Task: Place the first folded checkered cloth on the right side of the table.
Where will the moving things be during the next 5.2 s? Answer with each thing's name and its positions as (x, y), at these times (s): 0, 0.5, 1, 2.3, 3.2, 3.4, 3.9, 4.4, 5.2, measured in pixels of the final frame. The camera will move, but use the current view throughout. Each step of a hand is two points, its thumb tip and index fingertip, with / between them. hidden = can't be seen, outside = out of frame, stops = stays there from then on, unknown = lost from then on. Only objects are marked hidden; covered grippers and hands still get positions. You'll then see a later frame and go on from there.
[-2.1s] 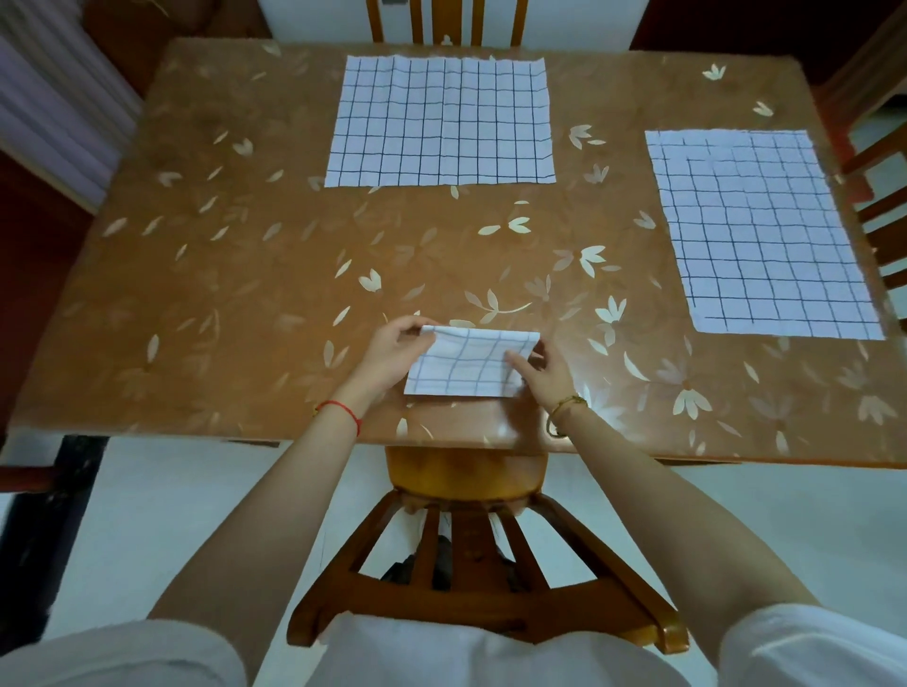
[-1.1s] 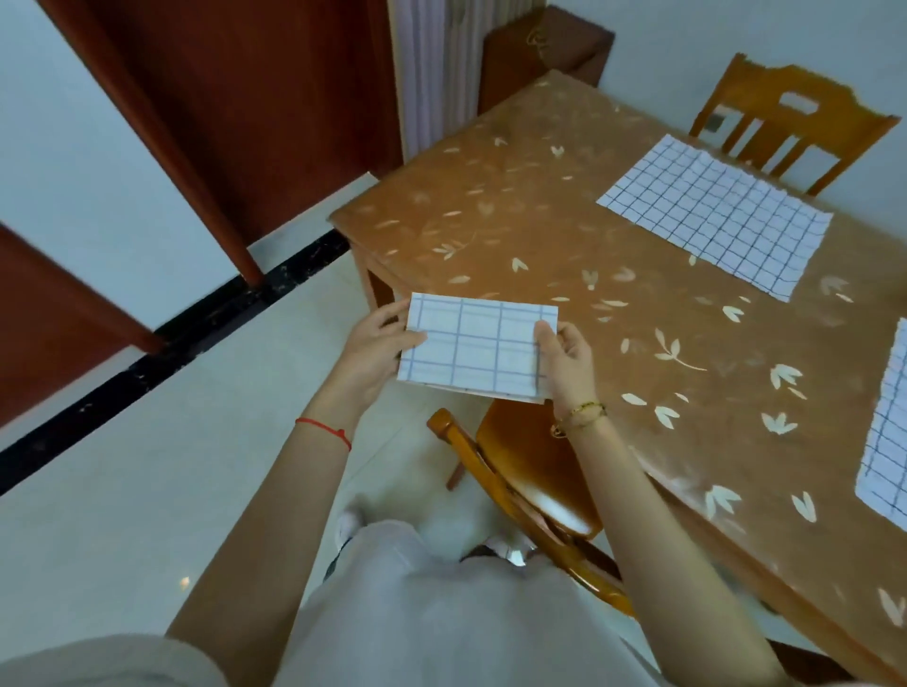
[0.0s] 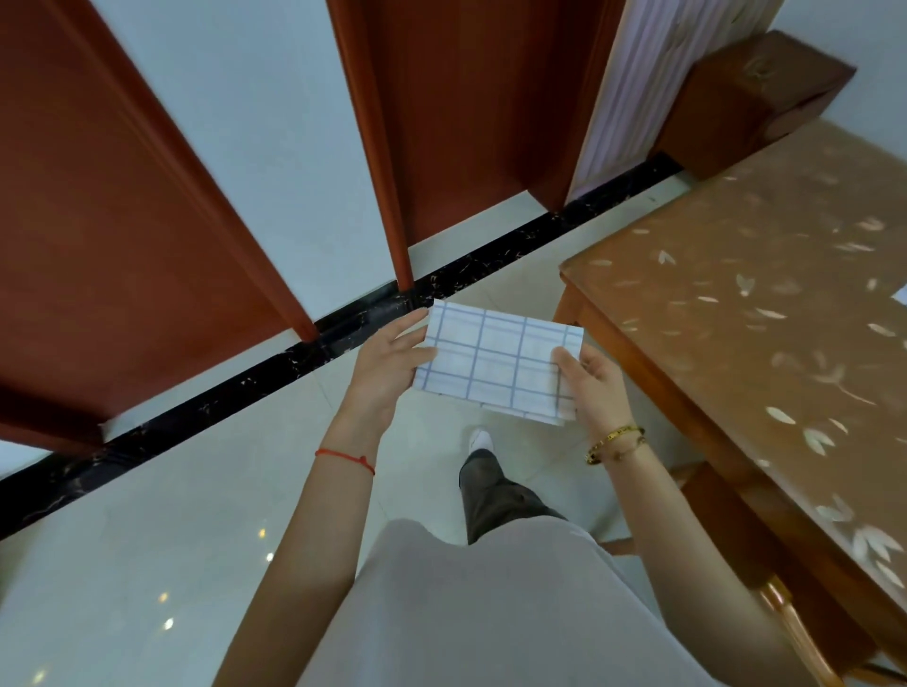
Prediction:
small folded white checkered cloth: (499, 361) (548, 210) (606, 160) (715, 166) (667, 237) (655, 249) (651, 254) (649, 259) (662, 261)
left hand: (434, 353)/(430, 316) (497, 184)/(498, 167) (565, 126)/(573, 111) (716, 111)/(737, 110) (695, 193)/(702, 211) (685, 206)/(687, 223) (683, 211)/(692, 221) (686, 212)/(693, 233) (738, 159)/(751, 168)
right hand: (557, 350)/(546, 344) (597, 200)/(589, 195) (644, 150)/(638, 153) (720, 158)/(724, 153) (647, 223)/(652, 223) (634, 238)/(636, 247) (624, 250)/(626, 262) (621, 254)/(625, 264) (694, 226)/(700, 229)

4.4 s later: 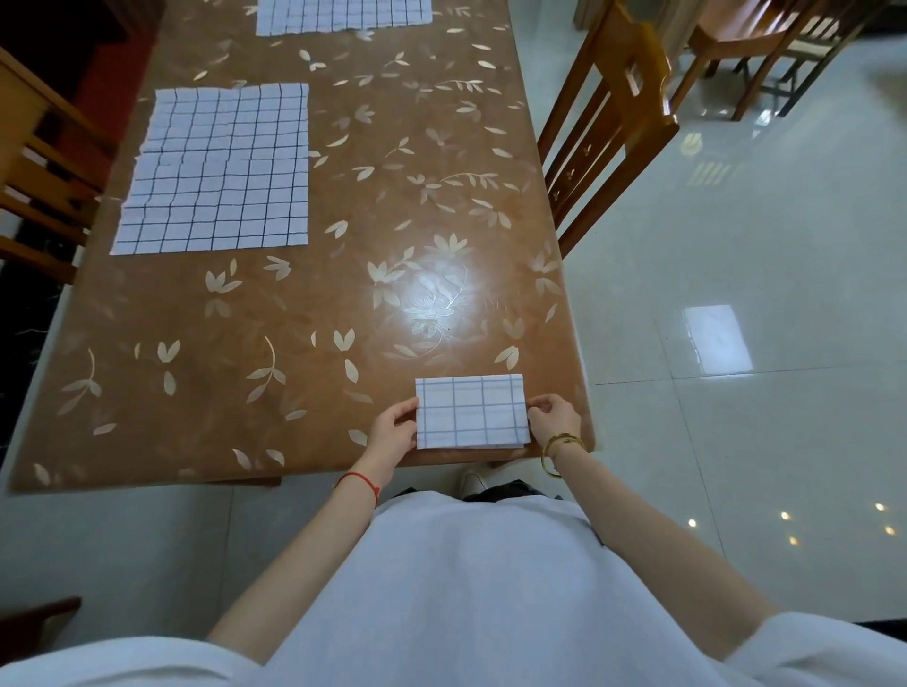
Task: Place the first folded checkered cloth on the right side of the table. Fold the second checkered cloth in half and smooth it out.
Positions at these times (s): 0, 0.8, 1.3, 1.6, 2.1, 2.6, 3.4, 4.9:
left hand: (409, 426)/(417, 401) (348, 416)/(346, 394) (223, 473)/(215, 453) (33, 613)/(27, 587) outside outside outside outside
right hand: (538, 412)/(530, 404) (477, 368)/(464, 366) (361, 401)/(345, 406) (204, 460)/(195, 467) outside outside outside outside

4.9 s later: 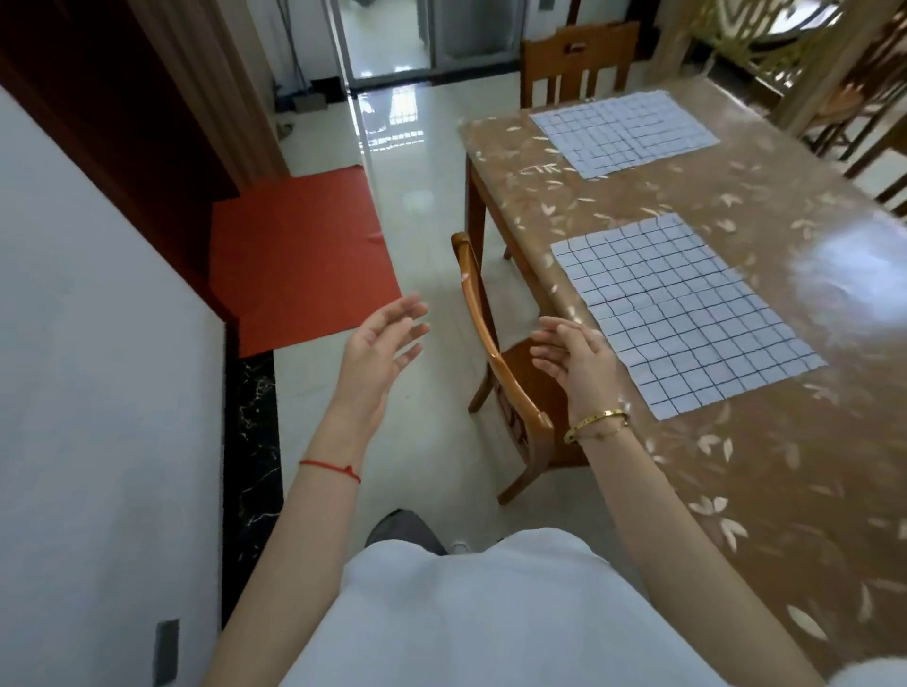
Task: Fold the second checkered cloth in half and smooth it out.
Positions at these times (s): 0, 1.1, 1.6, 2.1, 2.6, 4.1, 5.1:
white cloth with black grid: (676, 307) (676, 307) (676, 307) (676, 307) (676, 307) (658, 339) (653, 329)
left hand: (410, 321)/(421, 299) (535, 191)/(554, 184) (574, 199)/(591, 193) (608, 207)/(625, 204) (638, 219)/(654, 219) (575, 245)/(577, 230) (576, 221)/(580, 221)
right hand: (559, 329)/(542, 325) (610, 287)/(602, 282) (649, 288)/(636, 282) (686, 295)/(675, 287) (708, 306)/(698, 302) (672, 218)/(673, 207) (697, 229)/(699, 213)

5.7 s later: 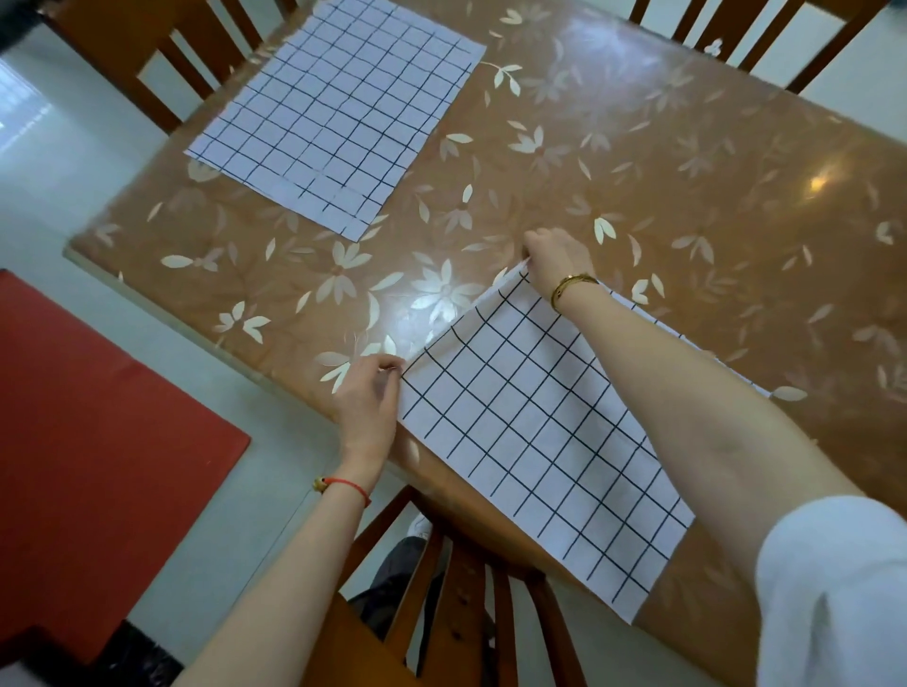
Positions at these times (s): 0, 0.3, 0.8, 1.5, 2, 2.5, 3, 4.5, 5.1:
white cloth with black grid: (564, 422) (544, 422) (558, 385) (776, 460) outside (734, 486) (642, 449) (574, 430) (576, 438)
left hand: (393, 371)/(401, 364) (382, 351)/(388, 345) (393, 274)/(403, 268) outside unknown
right hand: (548, 255)/(530, 252) (600, 253)/(585, 249) (744, 257)/(727, 258) unknown

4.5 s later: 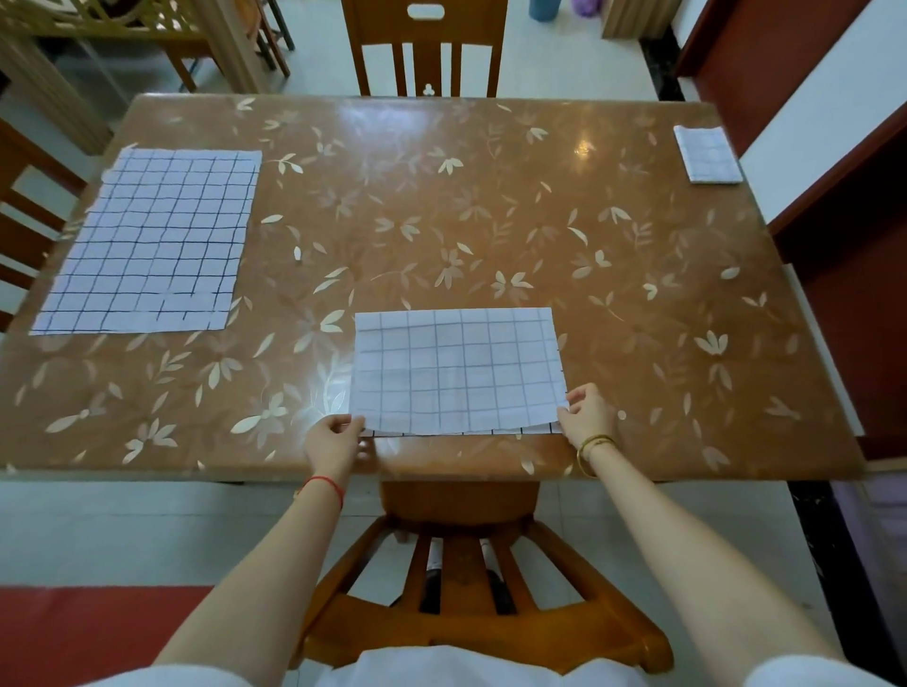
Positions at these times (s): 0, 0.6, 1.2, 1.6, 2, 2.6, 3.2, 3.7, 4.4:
white cloth with black grid: (458, 371) (463, 377) (467, 377) (465, 379) (464, 389) (466, 393) stops
left hand: (360, 419)/(356, 421) (361, 418)/(353, 412) (377, 425)/(363, 424) (371, 432)/(356, 423) (369, 448)/(356, 433) (372, 450)/(355, 434) (370, 445)/(350, 427) (350, 411)/(341, 393) (381, 364)/(380, 335)
right hand: (564, 411)/(569, 400) (564, 436)/(566, 415) (552, 423)/(563, 433) (562, 416)/(567, 414) (567, 445)/(573, 433) (570, 454)/(579, 433) (569, 449)/(577, 434) (536, 384)/(538, 370) (408, 349)/(408, 326)

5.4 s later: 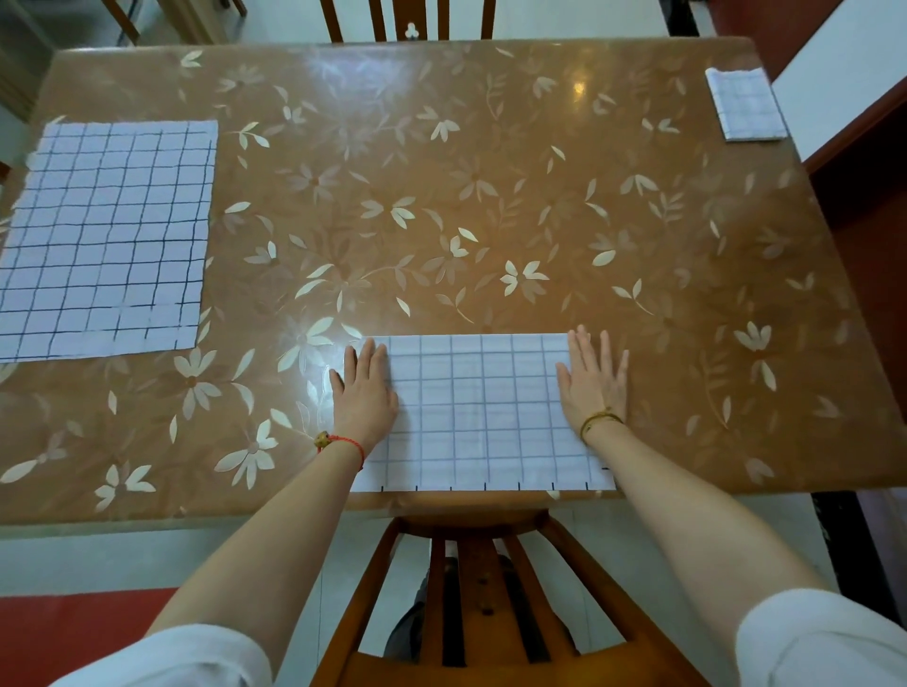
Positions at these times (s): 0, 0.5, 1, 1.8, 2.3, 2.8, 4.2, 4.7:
white cloth with black grid: (476, 412) (476, 412) (476, 412) (474, 412) (489, 419) (536, 413) (532, 419) (523, 418)
left hand: (383, 387)/(378, 346) (372, 360)/(373, 347) (375, 340)/(371, 334) (389, 346)/(381, 346) (453, 326)/(447, 336) (526, 325)/(519, 327) (486, 389)/(476, 382) (487, 395)/(482, 390)
right hand: (562, 363)/(576, 333) (491, 361)/(490, 332) (482, 370)/(478, 332) (483, 371)/(476, 329) (488, 376)/(474, 342) (555, 360)/(539, 356) (563, 395)/(567, 397) (561, 393)/(557, 384)

